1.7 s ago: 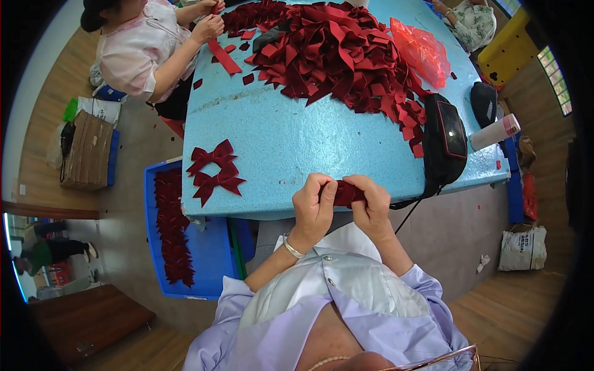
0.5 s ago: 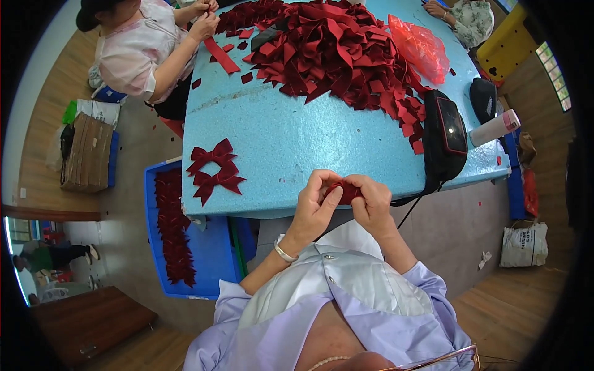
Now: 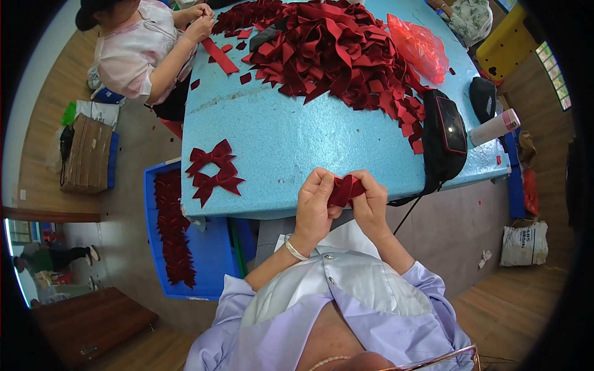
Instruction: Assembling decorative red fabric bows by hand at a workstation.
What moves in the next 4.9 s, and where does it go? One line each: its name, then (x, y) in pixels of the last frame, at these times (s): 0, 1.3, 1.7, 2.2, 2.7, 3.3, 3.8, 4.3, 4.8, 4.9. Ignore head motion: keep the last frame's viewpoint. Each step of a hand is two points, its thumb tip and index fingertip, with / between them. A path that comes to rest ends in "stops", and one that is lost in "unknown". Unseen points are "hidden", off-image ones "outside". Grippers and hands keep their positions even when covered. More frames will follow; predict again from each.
dark red velvet ribbon bow: (345, 189) (347, 185) (348, 184) (349, 186) (350, 188) (357, 190) (366, 184) (351, 181) (328, 173) (321, 172)
left hand: (327, 175)/(335, 183) (341, 192)/(339, 188) (340, 189)/(337, 190) (340, 193)/(337, 192) (342, 197)/(338, 192) (344, 194)/(342, 191) (353, 188)/(347, 189) (340, 185)/(334, 186) (314, 182)/(302, 182) (302, 173)/(292, 174)
right hand: (352, 186)/(346, 180) (358, 182)/(354, 173) (358, 181)/(355, 171) (358, 180)/(361, 174) (360, 179)/(359, 177) (369, 187)/(365, 176) (378, 185)/(370, 166) (357, 179)/(352, 164) (342, 168)/(336, 157) (330, 168)/(325, 158)

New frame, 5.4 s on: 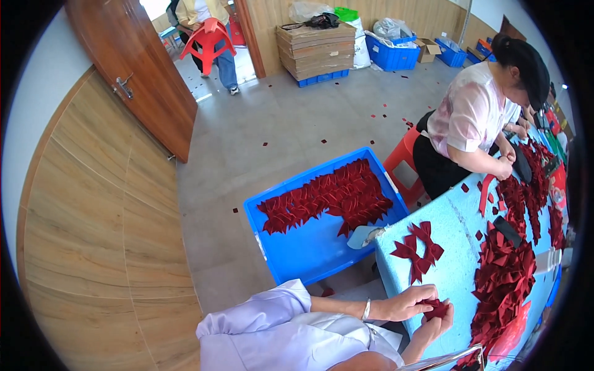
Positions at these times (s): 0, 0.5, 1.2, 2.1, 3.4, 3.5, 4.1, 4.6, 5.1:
dark red velvet ribbon bow: (436, 309) (431, 335) (438, 351) (444, 335) (445, 338) (444, 340) (445, 339) (441, 340) (448, 328)
left hand: (431, 309)/(431, 305) (428, 333)/(430, 330) (443, 351)/(443, 347) (450, 329)/(449, 327) (444, 334)/(444, 328) (444, 336)/(445, 330) (444, 340)/(446, 332) (441, 336)/(443, 331) (444, 327)/(444, 323)
right hand: (437, 313)/(443, 304) (433, 338)/(435, 334) (439, 352)/(442, 351) (442, 347)/(446, 341) (454, 338)/(457, 336) (457, 336)/(460, 335) (459, 332)/(456, 333) (456, 331)/(453, 333) (454, 335)/(456, 331)

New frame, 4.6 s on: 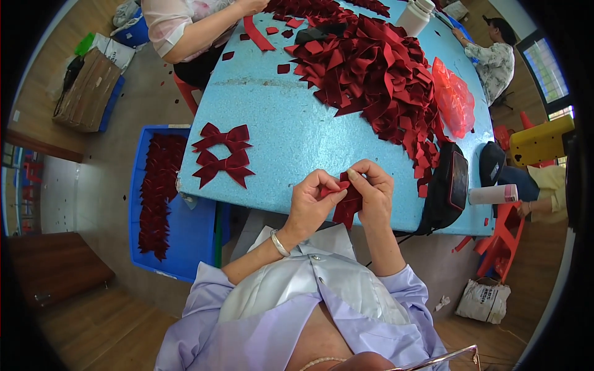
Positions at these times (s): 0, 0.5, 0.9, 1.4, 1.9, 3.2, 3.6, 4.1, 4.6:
dark red velvet ribbon bow: (346, 197) (339, 179) (339, 176) (342, 182) (347, 186) (334, 184) (337, 187) (336, 190) (332, 187)
left hand: (343, 192)/(336, 188) (333, 182)/(327, 180) (329, 179)/(322, 176) (336, 186)/(329, 182) (335, 194)/(330, 190) (325, 179)/(325, 173) (329, 185)/(332, 177) (330, 186)/(331, 182) (329, 184)/(329, 184)
right hand: (352, 173)/(350, 177) (357, 178)/(355, 171) (362, 185)/(363, 177) (354, 177)/(350, 175) (359, 171)/(356, 174) (346, 175)/(346, 177) (350, 174)/(346, 174) (348, 176)/(348, 174) (339, 185)/(340, 181)

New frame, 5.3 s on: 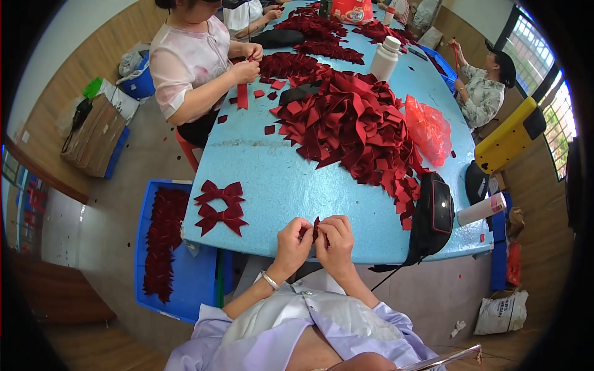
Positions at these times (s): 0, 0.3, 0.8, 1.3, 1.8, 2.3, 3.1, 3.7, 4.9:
dark red velvet ribbon bow: (316, 229) (315, 230) (317, 230) (317, 235) (318, 237) (317, 232) (327, 235) (327, 236) (321, 240)
left hand: (311, 229)/(310, 229) (312, 230)/(311, 228) (314, 230)/(313, 230) (316, 233)/(314, 231) (314, 234)/(314, 231) (306, 228)/(308, 224) (318, 238)/(318, 235) (319, 237)/(320, 236) (316, 237)/(315, 236)
right hand: (321, 231)/(321, 227) (322, 230)/(322, 227) (324, 231)/(323, 228) (322, 234)/(323, 232) (324, 233)/(323, 230) (332, 232)/(332, 221) (334, 225)/(333, 222) (336, 224)/(333, 223) (329, 232)/(333, 227)

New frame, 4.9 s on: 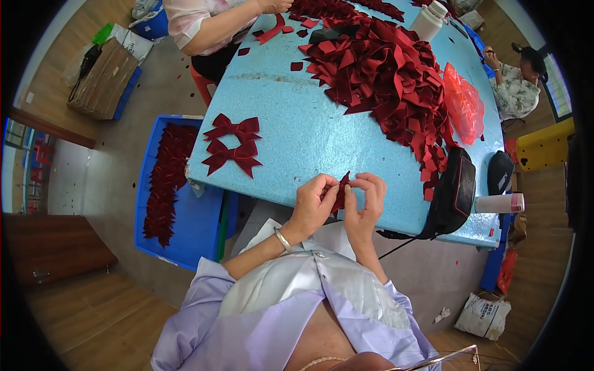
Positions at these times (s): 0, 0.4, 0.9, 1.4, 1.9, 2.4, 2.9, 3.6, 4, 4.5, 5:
dark red velvet ribbon bow: (342, 193) (341, 190) (340, 188) (338, 192) (343, 196) (345, 198) (349, 188) (358, 180) (350, 176) stops
left hand: (337, 189)/(336, 187) (338, 190)/(335, 187) (333, 190)/(333, 182) (332, 187)/(336, 183) (338, 195)/(342, 182) (338, 194)/(347, 180) (338, 186)/(340, 174) (345, 174)/(349, 166) (337, 171)/(339, 164) stops
right hand: (353, 186)/(358, 181) (348, 191)/(350, 188) (345, 194)/(346, 190) (343, 195)/(346, 188) (350, 194)/(351, 186) (353, 195)/(355, 187) (365, 196)/(368, 192) (338, 194)/(338, 194) (343, 211)/(344, 208) (358, 192)/(369, 175) (364, 188)/(377, 169)

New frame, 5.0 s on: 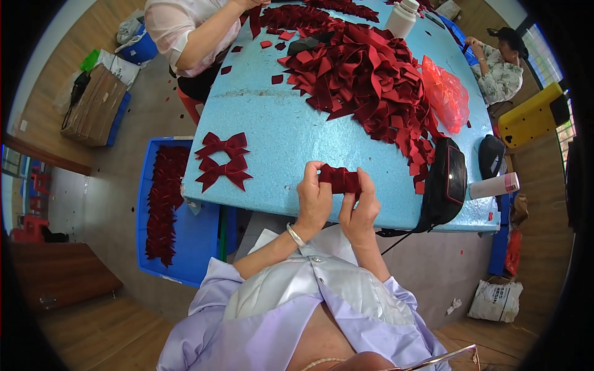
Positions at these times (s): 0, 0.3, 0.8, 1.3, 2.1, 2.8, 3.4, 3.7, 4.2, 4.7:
dark red velvet ribbon bow: (340, 180) (339, 181) (346, 178) (342, 170) (340, 170) (343, 171) (342, 179) (333, 188) stops
left hand: (323, 179)/(325, 170) (325, 181)/(325, 171) (332, 182)/(333, 166) (335, 171)/(331, 160) (327, 173)/(329, 159) (328, 175)/(328, 163) (331, 182)/(333, 170) (323, 186)/(328, 176) (322, 176)/(325, 175) (324, 175)/(329, 175)
right hand: (351, 189)/(361, 169) (354, 184)/(360, 165) (354, 178)/(355, 166) (352, 175)/(348, 161) (350, 180)/(347, 162) (351, 178)/(348, 159) (351, 186)/(346, 173) (345, 182)/(339, 182) (343, 180)/(335, 182) (341, 181)/(336, 186)

